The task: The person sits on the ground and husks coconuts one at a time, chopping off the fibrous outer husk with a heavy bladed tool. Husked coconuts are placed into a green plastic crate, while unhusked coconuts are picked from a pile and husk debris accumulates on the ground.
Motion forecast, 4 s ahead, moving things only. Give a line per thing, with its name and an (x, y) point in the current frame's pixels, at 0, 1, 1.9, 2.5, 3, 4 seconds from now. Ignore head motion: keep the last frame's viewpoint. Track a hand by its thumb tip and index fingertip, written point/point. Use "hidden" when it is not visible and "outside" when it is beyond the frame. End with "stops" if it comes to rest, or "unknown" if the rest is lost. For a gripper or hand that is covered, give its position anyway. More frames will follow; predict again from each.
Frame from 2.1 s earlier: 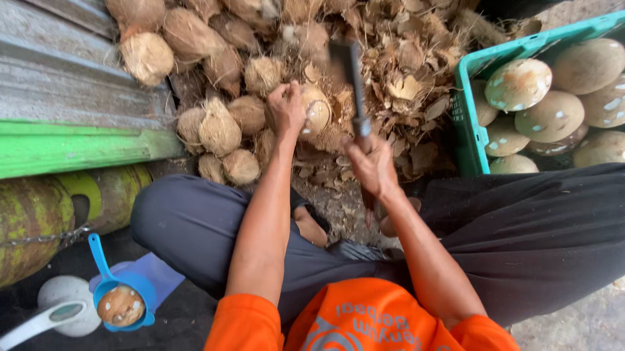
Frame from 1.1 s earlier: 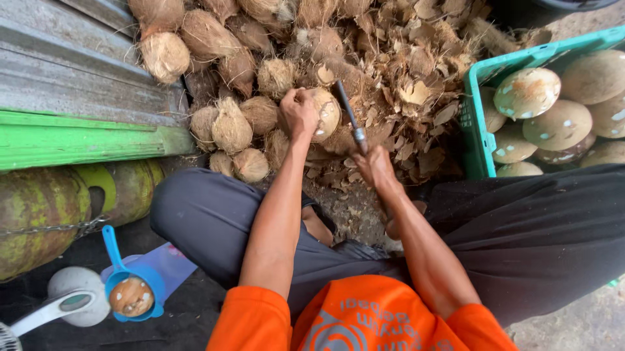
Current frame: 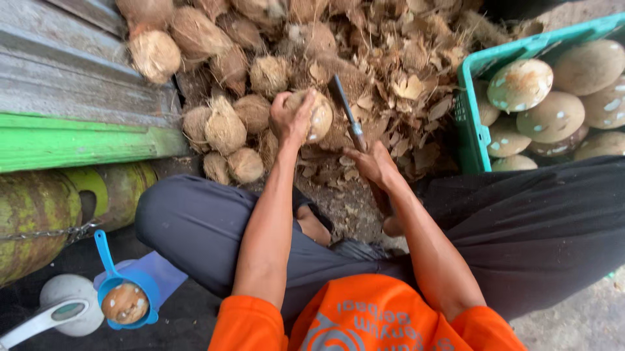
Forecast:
cleaver with wooden handle: (354, 127) (353, 122) (365, 125) (347, 140) (347, 141) (361, 122)
left hand: (311, 92)/(295, 95) (301, 82)/(308, 92) (298, 86)/(304, 95) (288, 93)/(296, 100) (287, 95)/(293, 102) (298, 70)/(303, 86)
right hand: (345, 151)/(359, 164) (343, 143)/(355, 157) (349, 142)/(353, 155) (337, 154)/(341, 163) (333, 159)/(339, 166) (352, 140)/(358, 148)

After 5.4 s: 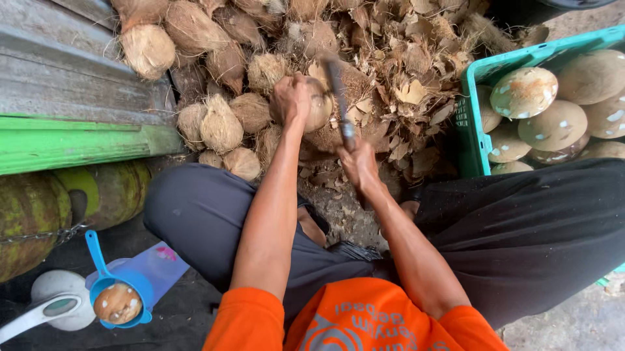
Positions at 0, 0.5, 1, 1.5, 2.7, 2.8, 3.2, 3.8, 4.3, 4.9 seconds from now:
cleaver with wooden handle: (347, 125) (348, 126) (360, 116) (353, 127) (373, 114) (384, 113) (373, 116) (354, 121) (348, 125) (360, 125)
right hand: (339, 134)/(350, 151) (337, 143)/(353, 143) (341, 139)/(352, 154) (338, 143)/(346, 158) (352, 141)/(362, 154) (356, 138)/(359, 151) (350, 140)/(353, 149) (342, 147)/(351, 158) (345, 149)/(350, 154) (348, 140)/(358, 155)

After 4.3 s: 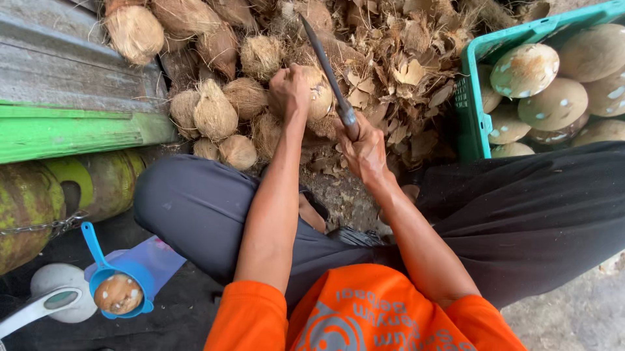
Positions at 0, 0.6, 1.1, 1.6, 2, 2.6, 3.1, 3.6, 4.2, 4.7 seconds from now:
cleaver with wooden handle: (345, 109) (357, 109) (345, 114) (354, 110) (365, 109) (367, 109) (362, 109) (355, 115) (360, 111) (368, 111)
left hand: (293, 68)/(299, 80) (296, 60)/(294, 70) (292, 68)/(296, 82) (298, 68)/(301, 82) (299, 71)/(292, 72) (303, 73)/(295, 76) (302, 77)/(295, 79) (312, 82)/(291, 74) (307, 90)/(297, 88) (314, 86)/(282, 90)
right hand: (342, 134)/(347, 139) (346, 124)/(355, 140) (342, 136)/(350, 148) (347, 130)/(353, 144) (352, 134)/(361, 145) (350, 134)/(353, 137) (350, 138)/(353, 145) (348, 142)/(356, 151) (350, 135)/(354, 139) (359, 134)/(363, 141)

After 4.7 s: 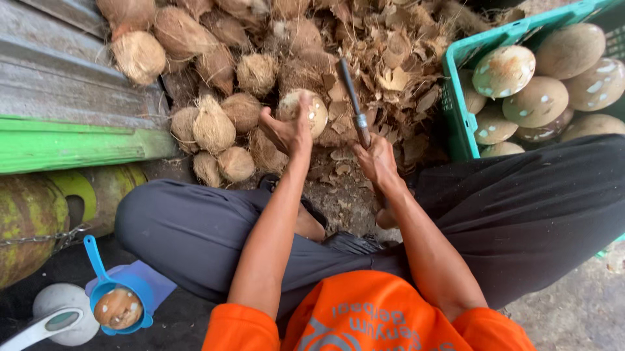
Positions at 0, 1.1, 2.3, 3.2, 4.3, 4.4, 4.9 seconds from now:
cleaver with wooden handle: (359, 119) (355, 125) (355, 121) (368, 110) (339, 131) (338, 130) (372, 106)
partly shelled coconut: (303, 114) (315, 105) (316, 109) (312, 108) (307, 113) (303, 107) (309, 109)
left hand: (307, 98)/(277, 104) (301, 76)/(308, 92) (308, 78)/(309, 94) (299, 86)/(303, 92) (294, 86)/(294, 92) (291, 80)/(294, 89) (304, 93)/(302, 91)
right hand: (353, 142)/(357, 148) (350, 138)/(352, 150) (349, 149)/(347, 156) (348, 132)/(355, 145) (336, 147)/(347, 153) (336, 146)/(344, 151) (355, 133)/(360, 146)

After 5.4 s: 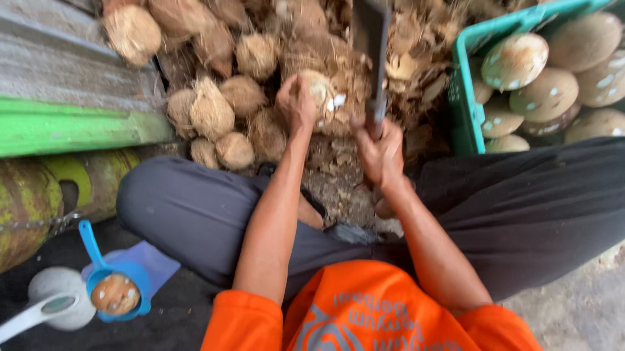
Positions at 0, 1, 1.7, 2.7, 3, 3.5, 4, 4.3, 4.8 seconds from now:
cleaver with wooden handle: (376, 99) (369, 109) (360, 115) (363, 116) (354, 121) (357, 114) (354, 118) (346, 117) (346, 117)
right hand: (355, 128)/(358, 143) (354, 132)/(359, 147) (350, 138)/(352, 137) (353, 139)/(354, 144) (344, 137)/(355, 149) (343, 137)/(349, 148) (342, 138)/(343, 148) (340, 139)/(347, 145) (340, 143)/(350, 157)

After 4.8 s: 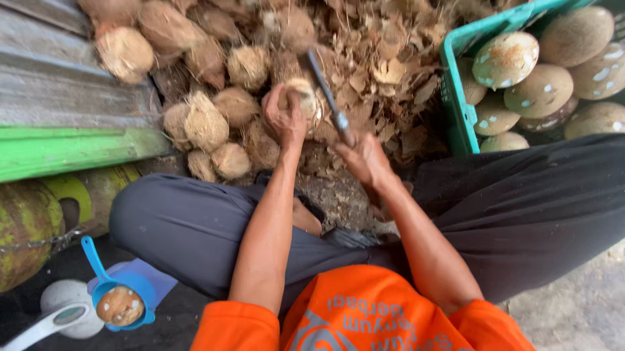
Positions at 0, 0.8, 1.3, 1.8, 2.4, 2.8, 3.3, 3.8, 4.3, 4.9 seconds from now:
cleaver with wooden handle: (339, 118) (343, 120) (337, 123) (357, 111) (352, 109) (333, 124) (340, 113) (334, 127) (336, 129) (354, 117)
right hand: (335, 144)/(346, 158) (335, 147)/(343, 159) (331, 146)/(344, 158) (337, 135)/(346, 149) (342, 133)/(351, 140) (326, 145)/(334, 154) (336, 141)/(343, 151) (326, 148)/(333, 157) (338, 150)/(344, 156) (361, 140)/(358, 144)

